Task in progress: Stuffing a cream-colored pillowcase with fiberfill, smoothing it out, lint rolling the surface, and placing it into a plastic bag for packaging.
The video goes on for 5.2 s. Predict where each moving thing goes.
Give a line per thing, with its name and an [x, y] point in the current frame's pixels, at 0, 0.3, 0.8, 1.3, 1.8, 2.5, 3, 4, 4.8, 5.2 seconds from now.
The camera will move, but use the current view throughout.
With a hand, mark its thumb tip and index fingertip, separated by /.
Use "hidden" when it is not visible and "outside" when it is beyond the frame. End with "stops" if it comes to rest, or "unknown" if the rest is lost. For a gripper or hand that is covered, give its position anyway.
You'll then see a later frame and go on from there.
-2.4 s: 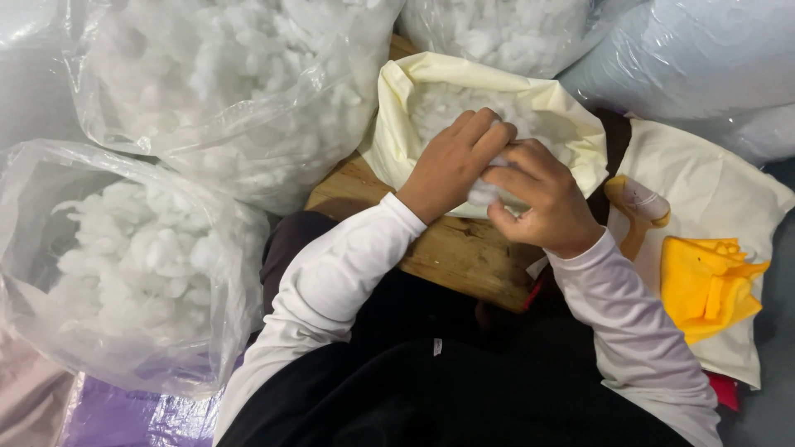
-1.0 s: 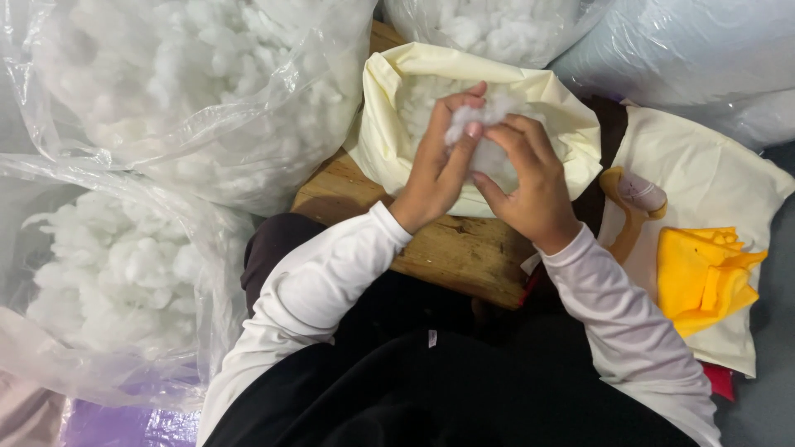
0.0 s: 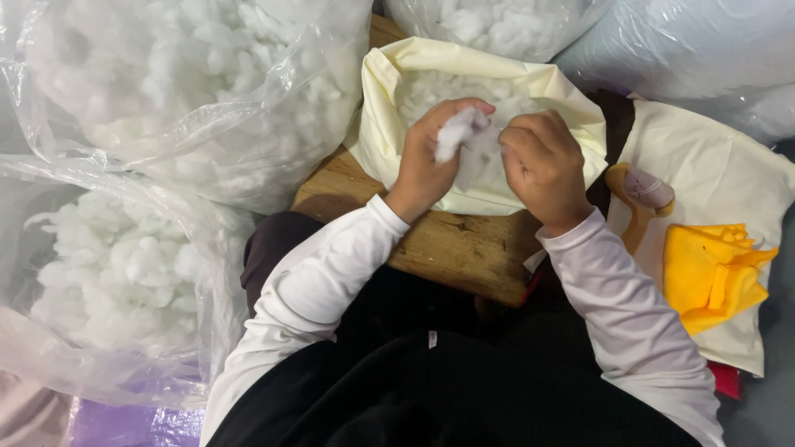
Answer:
clump of white fiberfill: [467, 134] [414, 101] [491, 132] [436, 94] [490, 131] [474, 137] hidden hidden hidden hidden
left hand: [464, 117]/[491, 110] [427, 96]/[438, 66] [473, 150]/[498, 77] [452, 110]/[457, 73] [477, 139]/[503, 105] [461, 152]/[474, 121] [462, 119]/[438, 118] [427, 183]/[457, 128] [421, 182]/[449, 122] [433, 182]/[460, 113]
right hand: [512, 125]/[500, 143] [544, 116]/[555, 113] [507, 163]/[489, 143] [510, 142]/[526, 119] [481, 137]/[481, 131] [487, 158]/[485, 128] [531, 125]/[537, 125] [482, 157]/[478, 136] [463, 151]/[468, 127] [443, 167]/[461, 121]

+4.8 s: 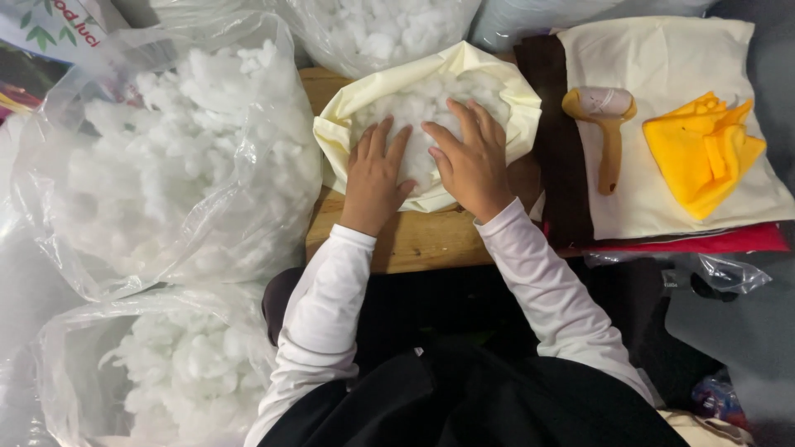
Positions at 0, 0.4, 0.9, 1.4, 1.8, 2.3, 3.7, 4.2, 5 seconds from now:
clump of white fiberfill: hidden hidden hidden hidden hidden hidden [429, 44] outside [388, 113]
left hand: [410, 189]/[408, 128] [419, 185]/[412, 118] [406, 147]/[399, 114] [406, 173]/[387, 146] [441, 140]/[423, 107] [438, 132]/[429, 138] [412, 166]/[406, 130] [409, 125]/[397, 82] [406, 121]/[392, 79]
right hand: [432, 147]/[426, 125] [423, 168]/[419, 122] [440, 127]/[438, 92] [449, 140]/[436, 93] [467, 121]/[463, 114] [471, 123]/[461, 125] [451, 58]/[419, 33] [478, 2]/outside [474, 102]/[482, 95]

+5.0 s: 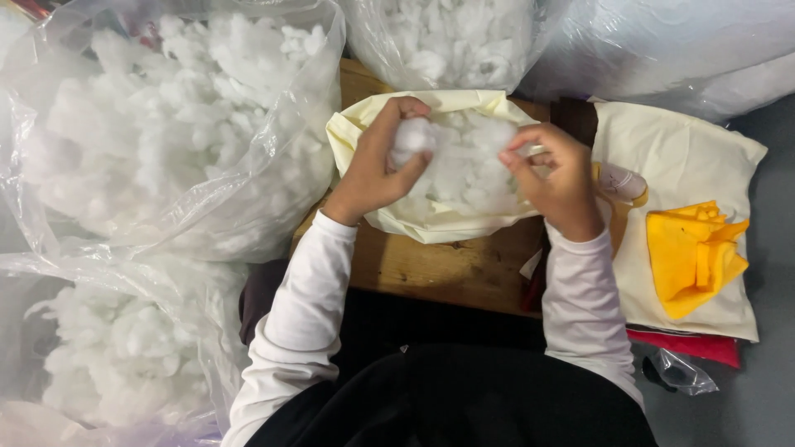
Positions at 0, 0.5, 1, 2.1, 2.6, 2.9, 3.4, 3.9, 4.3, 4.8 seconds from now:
cream pillowcase: [443, 165] [443, 165] [443, 165] [443, 165] [443, 165] [443, 165] [443, 165] [443, 165] [442, 166] [466, 167]
small tuft of white fiberfill: hidden hidden hidden hidden [447, 41] [461, 118] [450, 147] hidden hidden hidden
left hand: [430, 154]/[429, 109] [423, 170]/[423, 121] [412, 176]/[426, 155] [405, 163]/[423, 140] [406, 149]/[412, 133] [441, 155]/[419, 87] [424, 151]/[426, 144] [409, 178]/[413, 147] [375, 139]/[333, 137] [350, 137]/[367, 119]
right hand: [499, 154]/[508, 150] [480, 192]/[490, 123] [465, 187]/[460, 175] [465, 67]/[457, 55] [466, 39]/[450, 32] [472, 133]/[474, 116] [480, 147]/[470, 149] [485, 168]/[465, 154] [563, 173]/[546, 165] [610, 182]/[585, 176]

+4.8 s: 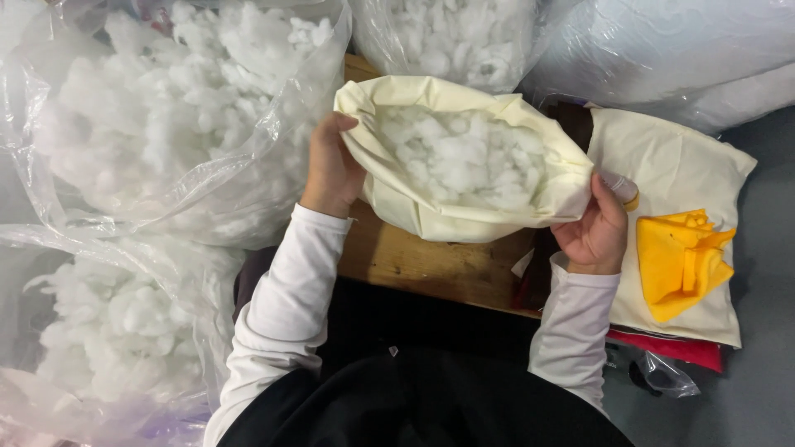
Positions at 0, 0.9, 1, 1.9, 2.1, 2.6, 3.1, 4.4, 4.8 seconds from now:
cream pillowcase: [462, 159] [470, 212] [469, 215] [455, 229] [498, 241] [529, 263] [530, 260] [516, 264] [477, 246]
left hand: [348, 121]/[367, 107] [329, 162]/[341, 153] [323, 164]/[335, 154] [305, 171]/[306, 165] [378, 218]/[367, 214] [434, 283]/[436, 254] [438, 295]/[438, 282] [425, 290]/[426, 290] [333, 219]/[327, 213]
right hand: [601, 177]/[577, 170] [621, 233]/[627, 195] [620, 238]/[634, 212] [636, 248]/[640, 240] [697, 217]/[714, 216] [454, 288]/[461, 281] [450, 296]/[448, 296] [523, 264]/[517, 270] [647, 241]/[647, 237]

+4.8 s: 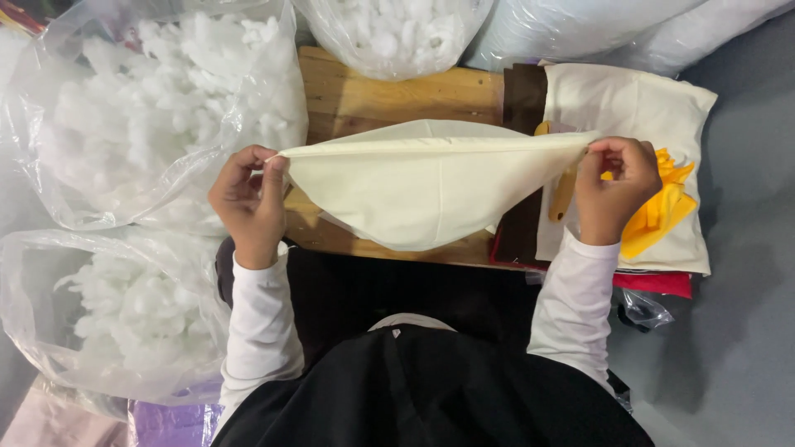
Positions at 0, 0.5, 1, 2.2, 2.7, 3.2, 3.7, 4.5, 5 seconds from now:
cream pillowcase: [429, 178] [426, 183] [426, 185] [423, 161] [424, 155] [422, 161] [426, 158] [425, 156] [413, 153]
left hand: [283, 161]/[276, 156] [388, 217]/[354, 159] [445, 230]/[420, 198] [409, 156]/[413, 123] [412, 147]/[397, 111] [416, 194]/[403, 161] [403, 187]/[380, 152] [403, 149]/[372, 118] [369, 180]/[341, 151]
right hand: [595, 155]/[592, 150] [452, 237]/[472, 187] [441, 224]/[445, 193] [412, 161]/[420, 130] [428, 140]/[442, 110] [420, 190]/[425, 159] [446, 193]/[459, 163] [425, 145]/[437, 114] [478, 186]/[481, 170]

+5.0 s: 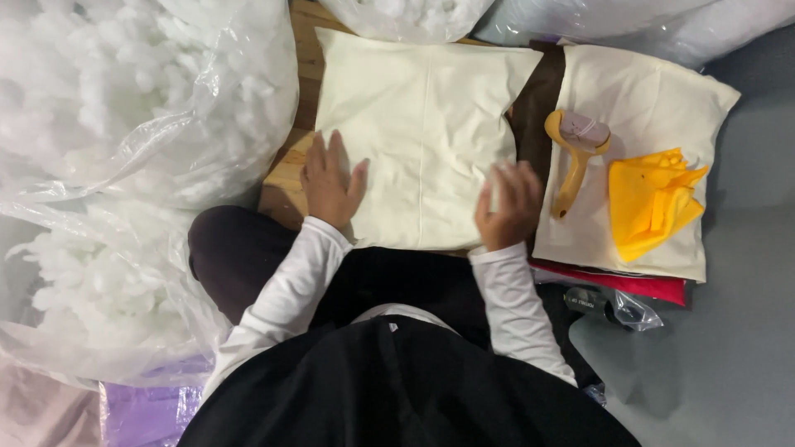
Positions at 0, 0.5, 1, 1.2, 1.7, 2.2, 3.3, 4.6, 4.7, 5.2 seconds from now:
yellow-handled lint roller: [578, 151] [561, 139] [360, 88] [356, 64] [425, 208] [364, 164] [448, 81] [501, 79] [496, 109] [502, 230]
left hand: [367, 166]/[337, 133] [337, 121]/[327, 125] [334, 126]/[323, 126] [335, 131]/[323, 126] [324, 125]/[330, 130] [333, 127]/[344, 133] [413, 200]/[393, 124] [444, 218]/[432, 153] [444, 221]/[432, 156] [411, 179]/[394, 140]
right hand: [483, 184]/[488, 167] [551, 179]/[577, 152] [364, 116]/[363, 91] [362, 92]/[362, 63] [448, 239]/[439, 210] [380, 199]/[372, 174] [448, 107]/[457, 80] [510, 109]/[514, 81] [507, 137]/[513, 114] [522, 268]/[519, 237]

